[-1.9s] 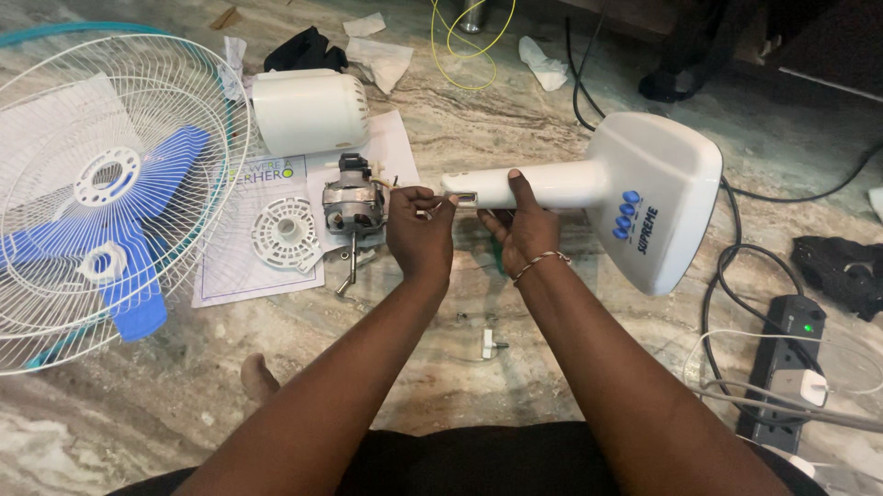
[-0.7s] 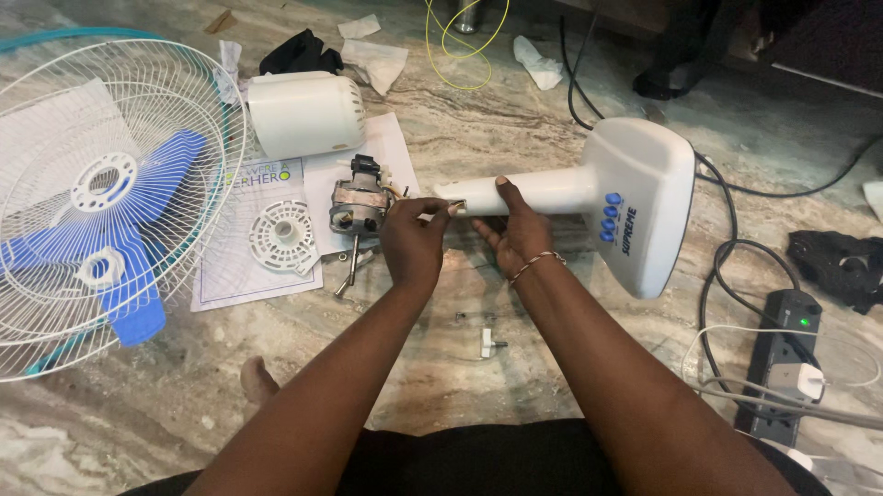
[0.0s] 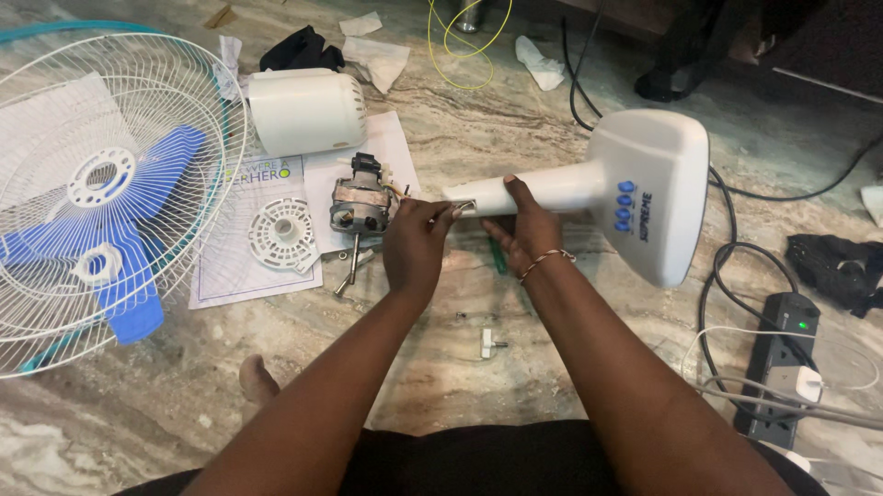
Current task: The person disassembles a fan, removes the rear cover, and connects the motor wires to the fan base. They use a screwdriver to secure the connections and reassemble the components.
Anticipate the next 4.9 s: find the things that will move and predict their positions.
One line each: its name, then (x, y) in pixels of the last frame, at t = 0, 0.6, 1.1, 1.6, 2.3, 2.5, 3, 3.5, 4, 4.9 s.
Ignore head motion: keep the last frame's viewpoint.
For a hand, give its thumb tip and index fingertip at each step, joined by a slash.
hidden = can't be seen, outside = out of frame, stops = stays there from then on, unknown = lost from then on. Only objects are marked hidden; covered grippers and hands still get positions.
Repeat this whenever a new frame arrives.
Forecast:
white fan base with neck and blue buttons: (613, 193) (614, 190) (622, 163) (612, 166) (611, 162) (609, 161) (607, 160) (607, 175) (609, 181) (598, 148)
left hand: (457, 214)/(448, 208) (453, 222)/(452, 213) (453, 214)/(469, 199) (460, 213)/(466, 204) (468, 215)/(461, 218) (469, 217)/(460, 223) (465, 218)/(456, 222) (467, 216)/(450, 219) (468, 209)/(437, 209) (456, 215)/(437, 204)
right hand: (508, 177)/(507, 188) (514, 184)/(514, 197) (527, 166)/(515, 189) (514, 172)/(508, 192) (513, 176)/(513, 195) (513, 178)/(514, 197) stops

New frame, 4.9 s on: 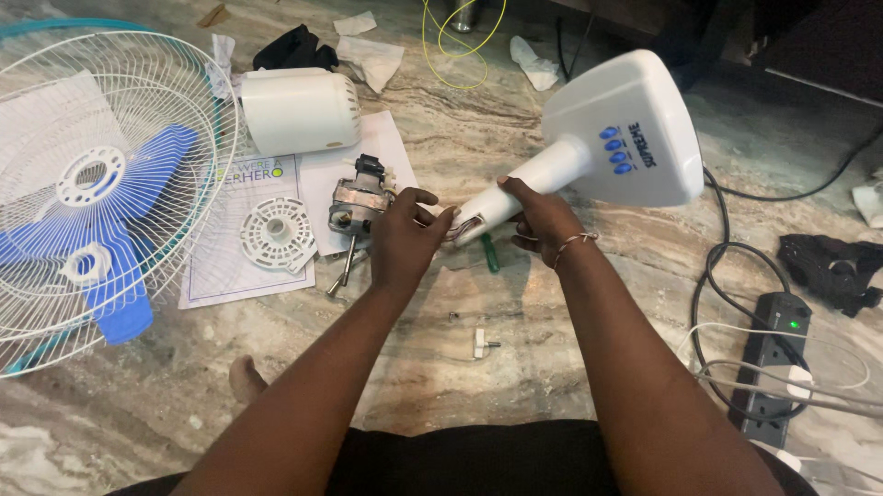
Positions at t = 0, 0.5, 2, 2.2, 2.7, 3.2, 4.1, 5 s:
white fan base with neck and blue buttons: (593, 149) (503, 111) (427, 91) (425, 90) (433, 93) (418, 91) stops
green-handled screwdriver: (490, 254) (490, 254) (482, 226) (480, 228) (471, 227) (468, 231) (464, 225) (459, 220)
left hand: (452, 216)/(433, 206) (476, 196)/(467, 172) (440, 171)/(422, 162) (439, 169)/(422, 161) (444, 175)/(423, 167) (433, 170)/(415, 166) stops
right hand: (503, 183)/(509, 202) (480, 180)/(484, 173) (478, 227)/(490, 235) (478, 232)/(491, 237) (463, 227)/(479, 233) (465, 234)/(484, 242) (460, 229)/(480, 236) (455, 230)/(475, 237)

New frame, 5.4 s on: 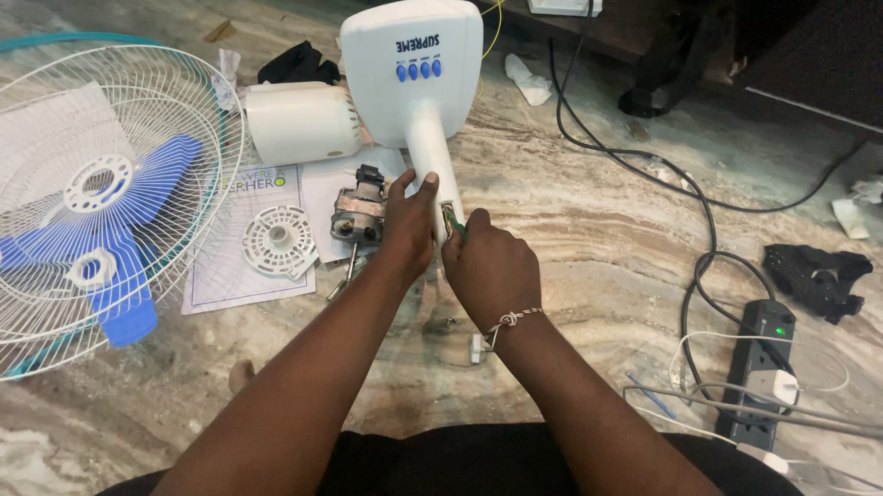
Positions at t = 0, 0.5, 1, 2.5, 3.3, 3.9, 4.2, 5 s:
white fan base with neck and blue buttons: (417, 99) (416, 100) (415, 100) (425, 99) (430, 99) (421, 96) (451, 98) (433, 96)
left hand: (431, 177)/(414, 173) (430, 177)/(416, 174) (430, 177)/(415, 174) (432, 171)/(424, 174) (435, 178)/(419, 177) (440, 183)/(425, 169) (454, 207)/(425, 166) (433, 189)/(423, 161)
right hand: (453, 235)/(474, 242) (454, 237)/(475, 245) (454, 237)/(477, 246) (472, 212)/(476, 199) (449, 235)/(444, 211) (448, 236)/(444, 202) (476, 222)/(477, 214) (460, 242)/(454, 221)

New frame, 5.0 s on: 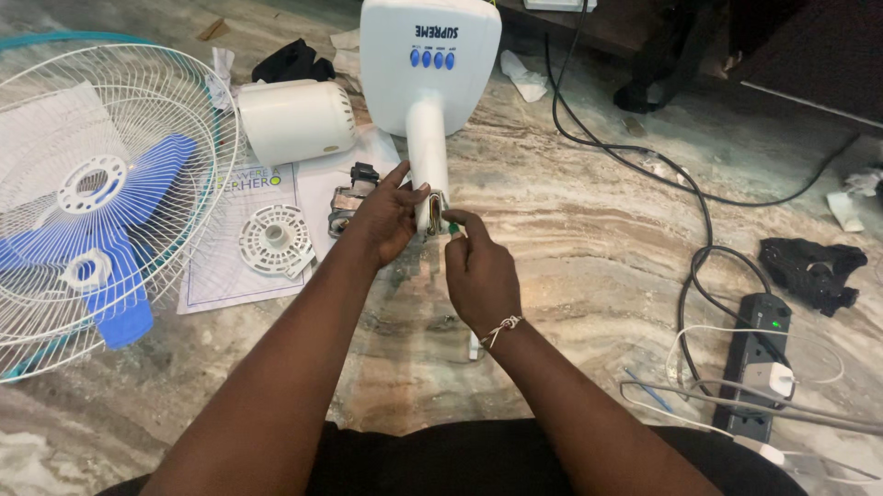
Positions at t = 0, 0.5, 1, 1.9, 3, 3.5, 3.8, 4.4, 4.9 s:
white fan base with neck and blue buttons: (428, 91) (430, 88) (435, 87) (407, 87) (558, 149) (597, 168) (605, 171) (606, 178) (598, 183)
green-handled screwdriver: (454, 229) (441, 229) (435, 227) (485, 224) hidden hidden (469, 235) stops
left hand: (428, 185)/(419, 158) (426, 186)/(412, 163) (429, 189)/(414, 163) (422, 179)/(411, 167) (470, 233)/(468, 180) (449, 229)/(450, 210) (461, 221)/(450, 210) (464, 227)/(462, 217) (461, 221)/(456, 218)
right hand: (456, 239)/(450, 217) (446, 240)/(440, 216) (440, 239)/(439, 218) (481, 244)/(496, 226) (479, 194)/(488, 198) (506, 188)/(510, 199) (512, 183)/(516, 195) (507, 185)/(514, 196) (495, 185)/(498, 200)

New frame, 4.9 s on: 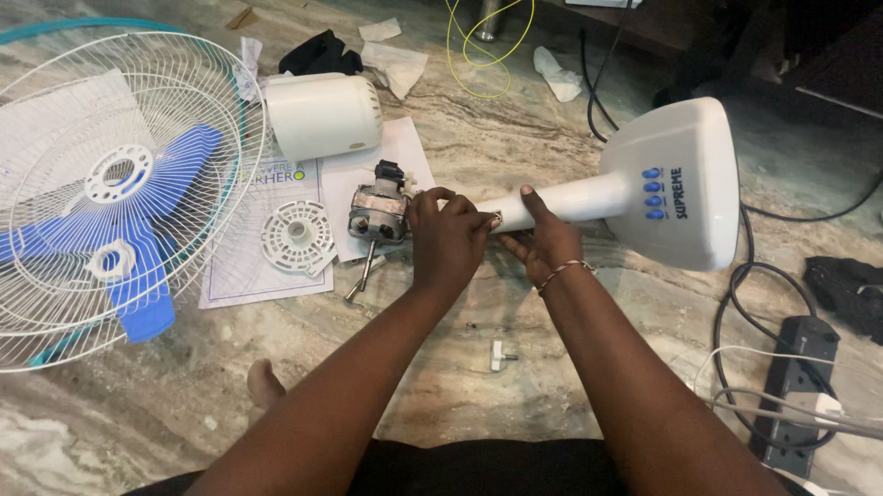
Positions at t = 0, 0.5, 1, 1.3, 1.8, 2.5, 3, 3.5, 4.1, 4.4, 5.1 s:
white fan base with neck and blue buttons: (632, 190) (637, 182) (639, 190) (646, 202) (639, 226) (621, 227) (614, 211) (612, 162) (634, 171) (648, 175) (658, 232)
metal fan motor with wires and bracket: (378, 209) (378, 209) (378, 209) (376, 209) (374, 208) (380, 208) (381, 204) (381, 200) (376, 188) (385, 172) (436, 126)
left hand: (491, 224)/(485, 220) (473, 237)/(479, 225) (473, 228)/(487, 221) (479, 221)/(495, 213) (479, 221)/(492, 213) (464, 234)/(461, 200) (416, 238)/(412, 177) (421, 216)/(333, 168) (411, 214)/(339, 160) (421, 206)/(355, 133) (450, 189)/(428, 43)
right hand: (526, 188)/(526, 203) (532, 187)/(534, 202) (529, 189)/(530, 205) (530, 186)/(526, 206) (525, 195)/(520, 205) (509, 199)/(507, 211) (506, 199)/(505, 226) (517, 229)/(526, 174) (516, 225)/(518, 174) (536, 229)/(532, 178) (582, 232)/(564, 183)

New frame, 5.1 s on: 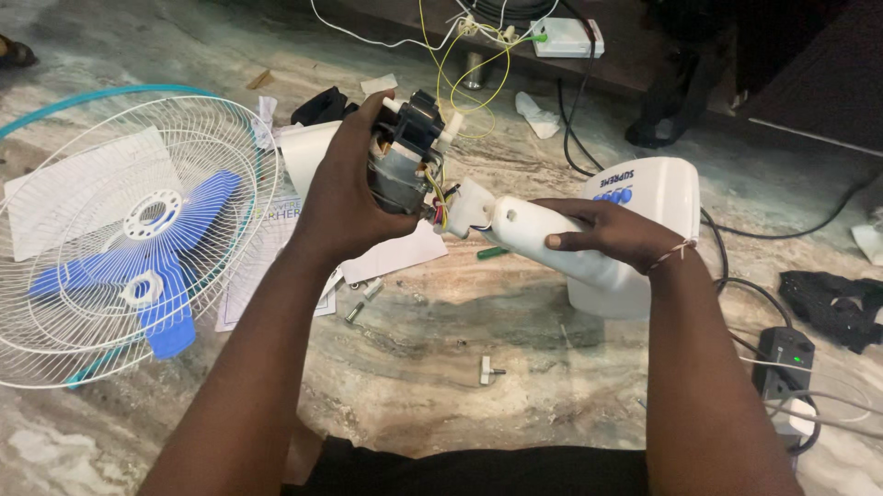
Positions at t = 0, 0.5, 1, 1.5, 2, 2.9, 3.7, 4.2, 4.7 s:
white fan base with neck and blue buttons: (618, 245) (600, 245) (554, 260) (571, 277) (585, 284) (579, 287) (575, 279) stops
metal fan motor with wires and bracket: (402, 160) (439, 138) (424, 109) (461, 115) (484, 117) (463, 125) (446, 125) (505, 123) (544, 119)
left hand: (420, 214)/(390, 92) (434, 205)/(448, 44) (425, 188)/outside (459, 200)/(460, 15) (498, 186)/(476, 31) (479, 187)/(453, 88) (491, 169)/(427, 93) (520, 192)/(500, 95) (538, 199)/(560, 98)
right hand: (547, 248)/(533, 204) (551, 240)/(534, 202) (522, 231)/(505, 183) (499, 233)/(513, 199) (517, 227)/(534, 205) (540, 218)/(567, 191) (544, 212)/(578, 189) (550, 213)/(560, 213) (531, 218)/(605, 175)

